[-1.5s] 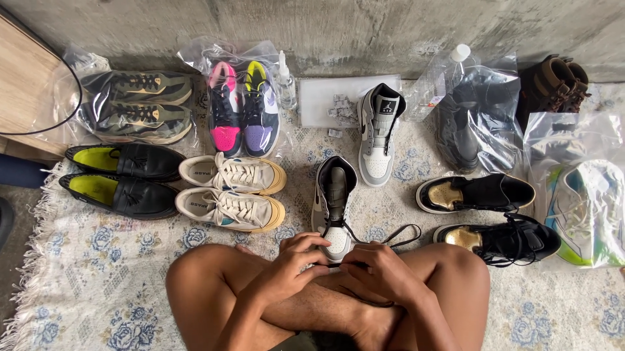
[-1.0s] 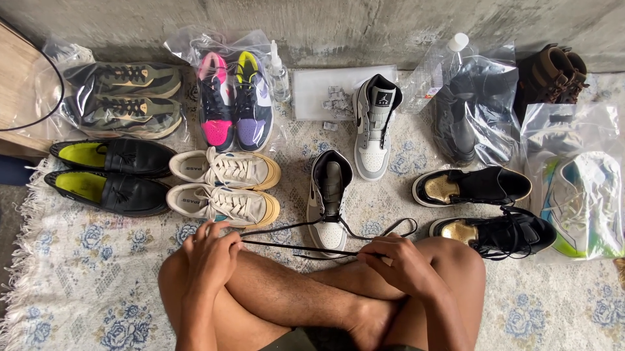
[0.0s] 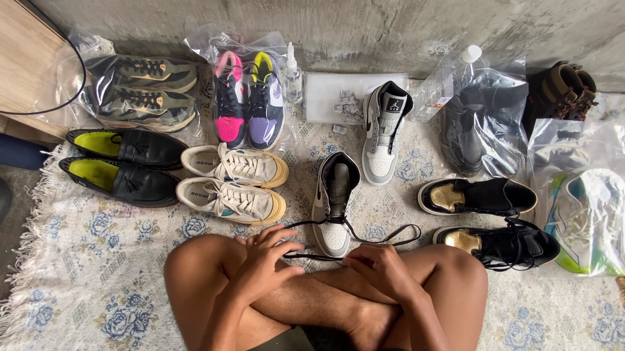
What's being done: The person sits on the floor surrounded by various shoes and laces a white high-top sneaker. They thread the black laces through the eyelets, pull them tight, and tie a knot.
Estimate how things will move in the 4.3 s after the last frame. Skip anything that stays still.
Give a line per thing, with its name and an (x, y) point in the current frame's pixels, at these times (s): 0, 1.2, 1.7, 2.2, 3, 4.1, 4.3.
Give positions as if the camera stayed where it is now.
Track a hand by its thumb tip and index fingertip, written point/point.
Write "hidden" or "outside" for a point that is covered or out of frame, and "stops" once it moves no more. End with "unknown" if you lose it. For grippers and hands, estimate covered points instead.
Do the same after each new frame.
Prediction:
black shoelace: (335, 223) (341, 222) (347, 225) (349, 226) (349, 223) (337, 218) (336, 218)
left hand: (304, 273)/(301, 252) (340, 259)/(339, 262) (337, 216)/(343, 213) (344, 215)/(347, 210) (342, 212)/(349, 209) (258, 218)/(264, 215) (236, 221)/(240, 216)
right hand: (348, 264)/(348, 260) (342, 257)/(341, 246) (364, 218)/(367, 217) (356, 214)/(361, 211) (350, 211)/(353, 211) (351, 214)/(353, 209) (350, 216)/(350, 209)

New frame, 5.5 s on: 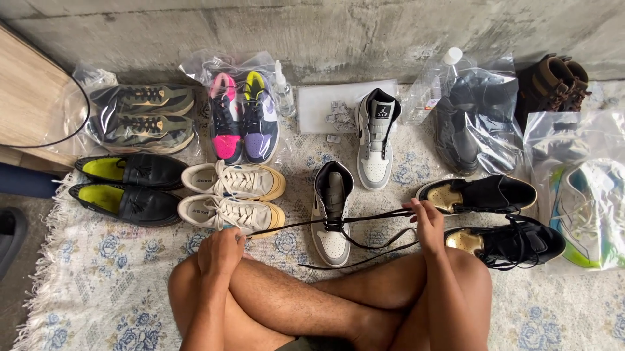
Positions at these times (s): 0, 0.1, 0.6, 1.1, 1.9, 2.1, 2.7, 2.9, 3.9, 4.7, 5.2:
left hand: (242, 239)/(240, 239) (244, 238)/(239, 241) (331, 225)/(330, 218) (333, 223)/(329, 223) (240, 231)/(235, 237) (224, 234)/(221, 240) (185, 242)/(183, 247) (204, 237)/(191, 231) (332, 222)/(331, 224) (326, 224)/(320, 229) (323, 223)/(314, 229)
right hand: (414, 200)/(406, 208) (406, 201)/(408, 194) (357, 230)/(356, 218) (345, 217)/(355, 210) (346, 218)/(352, 208) (346, 217)/(351, 208) (348, 219)/(352, 210) (353, 231)/(355, 213) (336, 240)/(352, 209) (332, 239)/(350, 209) (331, 242)/(350, 212)

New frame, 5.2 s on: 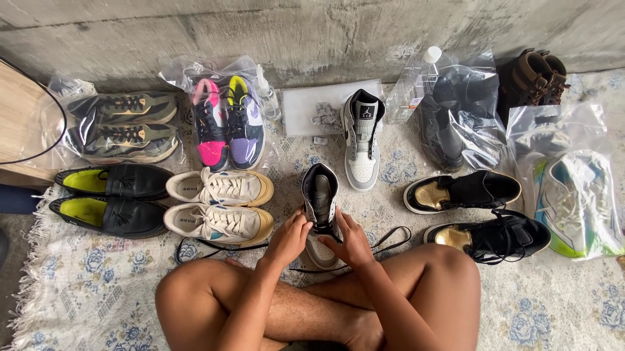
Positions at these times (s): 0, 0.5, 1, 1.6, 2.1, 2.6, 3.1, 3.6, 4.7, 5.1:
black shoelace: (323, 230) (328, 237) (356, 237) (347, 234) (346, 228) (344, 223) (339, 225) (331, 224) (328, 234) (335, 238)
left hand: (311, 224)/(302, 230) (347, 295)/(342, 291) outside (298, 231)/(304, 238) (334, 241)/(322, 245) (323, 234)/(321, 236) (305, 239)/(309, 232) (312, 272)/(314, 281) (294, 298)/(293, 311) (240, 307)/(241, 320)
right hand: (319, 243)/(337, 211) (324, 259)/(320, 259) (411, 263)/(396, 270) (460, 242)/(442, 256) (396, 201)/(398, 212) (374, 242)/(376, 226) (352, 246)/(349, 231) (333, 243)/(324, 224) (330, 240)/(331, 238) (351, 258)/(354, 254)

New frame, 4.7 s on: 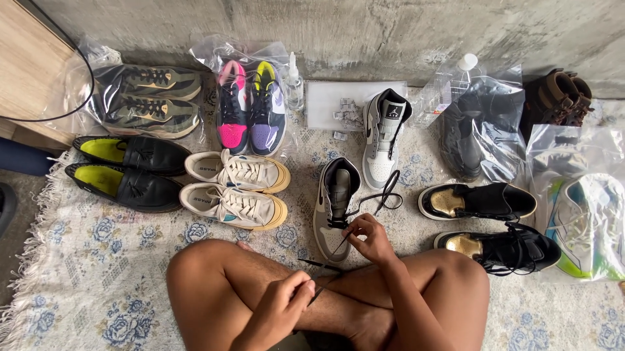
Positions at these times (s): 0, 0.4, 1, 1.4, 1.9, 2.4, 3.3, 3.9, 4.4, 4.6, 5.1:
black shoelace: (347, 229) (356, 234) (375, 238) (368, 236) (364, 233) (362, 225) (350, 222) (346, 223) stops
left hand: (314, 287)/(311, 299) (265, 289)/(264, 302) (244, 270)/(250, 272) (224, 277)/(231, 269) (180, 246)/(188, 244) (196, 226)/(204, 226) (322, 226)/(324, 233) (330, 220)/(333, 226) (331, 218)/(333, 225) (331, 217)/(334, 225) (338, 217)/(332, 225)
right hand: (345, 236)/(346, 234) (366, 256)/(369, 252) (439, 293)/(437, 293) (432, 277)/(439, 287) (398, 241)/(412, 264) (382, 236)/(391, 248) (353, 241)/(352, 234) (352, 225)/(343, 214) (350, 226)/(342, 214) (345, 225)/(337, 216) (340, 223)/(338, 221)

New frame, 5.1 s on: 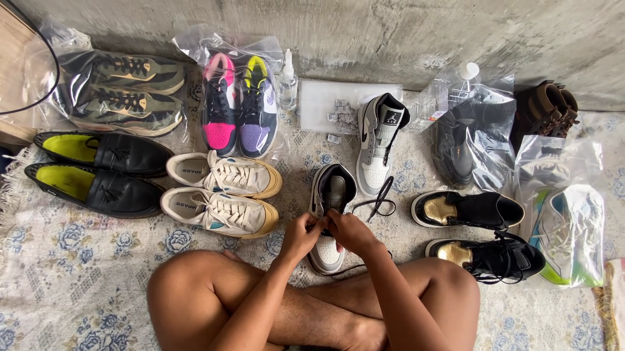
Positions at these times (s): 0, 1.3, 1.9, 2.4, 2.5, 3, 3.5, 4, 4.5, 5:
left hand: (325, 222)/(319, 229) (320, 219)/(315, 229) (325, 267)/(310, 243) (302, 320)/(303, 274) (285, 308)/(286, 256) (239, 235)/(212, 190) (320, 231)/(313, 215) (326, 231)/(311, 221) (334, 231)/(327, 224) (326, 228)/(318, 228)
right hand: (328, 228)/(325, 225) (348, 233)/(347, 233) (338, 249)/(347, 222) (342, 239)/(344, 215) (341, 232)/(341, 220) (343, 230)/(342, 227) (341, 228)/(342, 225) (341, 230)/(341, 229) stops

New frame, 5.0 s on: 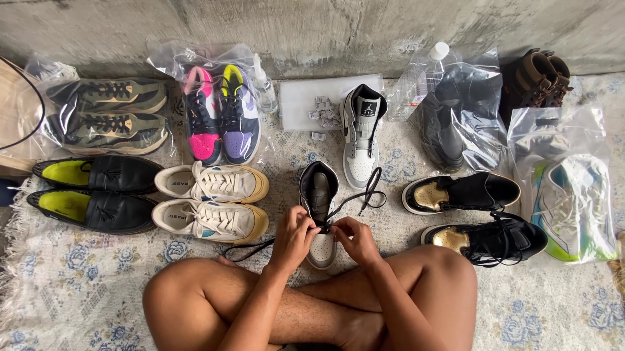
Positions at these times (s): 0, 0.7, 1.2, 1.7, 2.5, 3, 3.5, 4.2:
black shoelace: (325, 225) (322, 227) (330, 225) (341, 225) hidden hidden (355, 225) (344, 212)
left hand: (319, 227)/(311, 228) (305, 220)/(299, 221) (305, 219)/(301, 221) (304, 220)/(304, 216) (307, 218)/(304, 219) (311, 219)/(312, 221) (319, 220)/(319, 210) (318, 220)/(310, 215)
right hand: (333, 229)/(333, 229) (337, 230)/(338, 232) (370, 238)/(372, 236) (442, 256)/(443, 249) unknown

